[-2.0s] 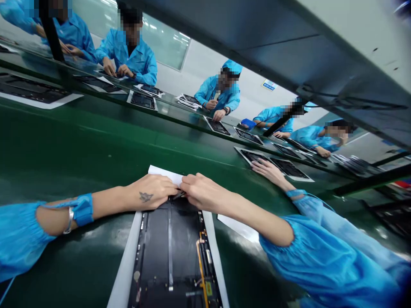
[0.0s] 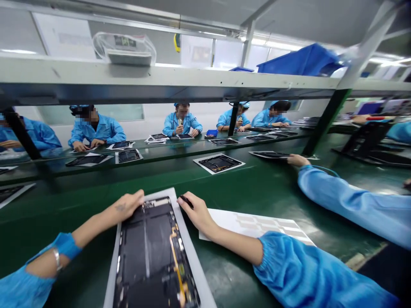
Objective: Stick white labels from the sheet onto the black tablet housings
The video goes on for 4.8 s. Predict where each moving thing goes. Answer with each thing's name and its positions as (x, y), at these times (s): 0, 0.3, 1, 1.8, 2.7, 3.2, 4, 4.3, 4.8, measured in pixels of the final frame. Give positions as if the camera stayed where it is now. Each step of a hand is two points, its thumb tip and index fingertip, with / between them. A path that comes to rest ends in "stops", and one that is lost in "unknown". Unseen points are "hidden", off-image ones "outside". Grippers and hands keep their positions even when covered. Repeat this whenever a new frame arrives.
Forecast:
black tablet housing on white paper: (154, 255) (131, 172) (104, 183) stops
black tablet housing on white paper: (219, 163) (219, 163) (211, 165) (173, 172) (153, 248) (164, 254) (164, 254) (164, 254) outside
black tweezers: (186, 202) (188, 199) (192, 172) (174, 173) (308, 213) (297, 223) (294, 222) (297, 205) (178, 207)
small white label: hidden hidden hidden hidden hidden hidden hidden (274, 214) (168, 227)
left hand: (142, 199)/(139, 204) (114, 169)/(109, 167) (161, 214)/(163, 202) (154, 200)/(159, 187) (229, 284)/(235, 273) (280, 272)/(285, 251) (277, 266)/(286, 254) (240, 237)/(249, 222) (147, 229)/(150, 232)
right hand: (179, 198)/(182, 208) (181, 196)/(181, 203) (190, 177)/(190, 176) (174, 179)/(174, 179) (304, 206)/(288, 211) (287, 220)/(284, 227) (282, 217)/(285, 230) (296, 201)/(291, 206) (171, 205)/(176, 211)

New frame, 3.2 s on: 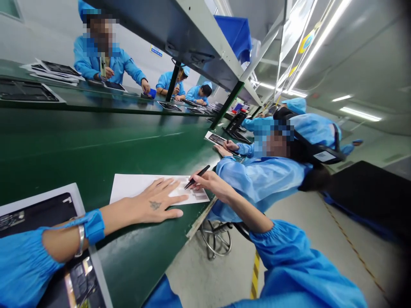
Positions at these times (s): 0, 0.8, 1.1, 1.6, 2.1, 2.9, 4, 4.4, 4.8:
black tablet housing on white paper: (45, 252) (45, 252) (45, 252) outside outside outside outside stops
black tweezers: (197, 177) (196, 177) (201, 164) (60, 186) (56, 187) (63, 186) (56, 197) (42, 211) (41, 218)
small white label: hidden hidden (185, 174) (34, 224) (40, 222) (49, 220) (44, 222) (39, 225) (32, 228)
left hand: (180, 215)/(186, 198) (179, 212)/(186, 200) (155, 200)/(165, 184) outside/(9, 234) outside/(27, 234) outside/(28, 235) outside/(36, 229) stops
right hand: (192, 176)/(189, 182) (190, 175)/(189, 184) (202, 161)/(197, 165) (31, 188)/(61, 191) (29, 188)/(64, 197) (40, 189)/(65, 197) (32, 201)/(48, 209) (11, 224)/(27, 227) (13, 229)/(18, 233)

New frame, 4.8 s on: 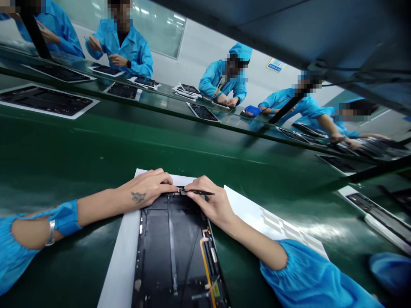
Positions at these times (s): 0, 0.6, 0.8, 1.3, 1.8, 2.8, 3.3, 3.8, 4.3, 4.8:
black tweezers: (198, 192) (216, 179) (217, 179) (215, 180) (216, 180) (215, 179) (187, 188) (193, 196) (200, 205) (209, 193)
left hand: (163, 188)/(177, 192) (166, 187)/(175, 192) (167, 191)/(182, 193) (168, 191)/(183, 193) (167, 191)/(182, 193) (177, 191)/(193, 191) (165, 193)/(173, 194) (166, 196)/(177, 197) stops
right hand: (188, 191)/(183, 192) (207, 177)/(203, 183) (211, 176)/(207, 182) (208, 176)/(206, 183) (208, 177)/(205, 183) (211, 175)/(204, 180) (185, 188)/(184, 193) (191, 190)/(189, 194) (195, 204)/(184, 198) (199, 191)/(196, 196)

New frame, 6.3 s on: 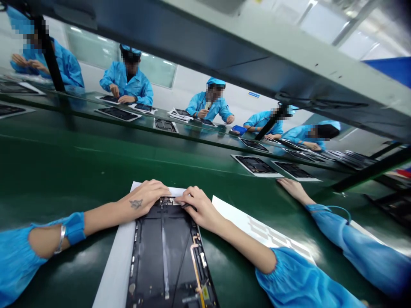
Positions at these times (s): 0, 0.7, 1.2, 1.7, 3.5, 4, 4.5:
black tablet housing on white paper: (167, 255) (162, 214) (162, 150) (148, 138) stops
black tweezers: (187, 204) (210, 183) (210, 183) (208, 184) hidden hidden (198, 186)
small white label: (177, 202) (177, 178) hidden hidden hidden hidden hidden
left hand: (159, 196)/(170, 198) (164, 172)/(153, 172) (145, 135)/(141, 136) (168, 162)/(170, 151) unknown
right hand: (186, 203)/(175, 202) (205, 178)/(198, 181) stops

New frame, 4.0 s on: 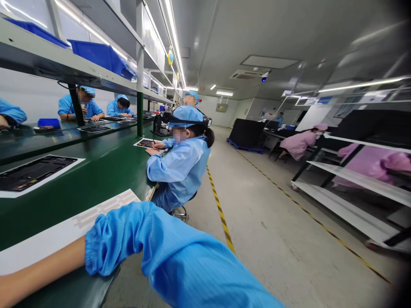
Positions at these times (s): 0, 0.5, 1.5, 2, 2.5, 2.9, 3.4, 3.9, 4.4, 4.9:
black tablet housing on white paper: (32, 173) (32, 173) outside hidden hidden outside outside outside outside outside
black tweezers: hidden outside outside outside (98, 205) (99, 205) (97, 205) (94, 207) outside outside
small white label: hidden hidden hidden hidden hidden hidden hidden (90, 225) outside outside

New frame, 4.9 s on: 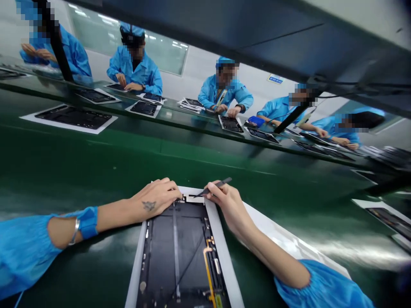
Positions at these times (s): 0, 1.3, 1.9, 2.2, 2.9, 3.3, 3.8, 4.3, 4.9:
black tweezers: (214, 187) (212, 188) (213, 189) (208, 194) (205, 200) (221, 190) (222, 191) (221, 192) (231, 187)
left hand: (175, 197)/(179, 201) (177, 197)/(182, 202) (174, 198)/(185, 200) (174, 199)/(183, 200) (174, 198)/(182, 201) (170, 199)/(188, 200) (171, 198)/(188, 200) (171, 197)/(188, 200) (182, 202)/(197, 201)
right hand: (207, 183)/(208, 193) (206, 184)/(208, 193) (205, 185)/(206, 194) (200, 193)/(197, 195) (195, 198)/(192, 201) (216, 185)/(216, 192) (214, 187)/(214, 195) (214, 188)/(213, 196) (219, 184)/(213, 185)

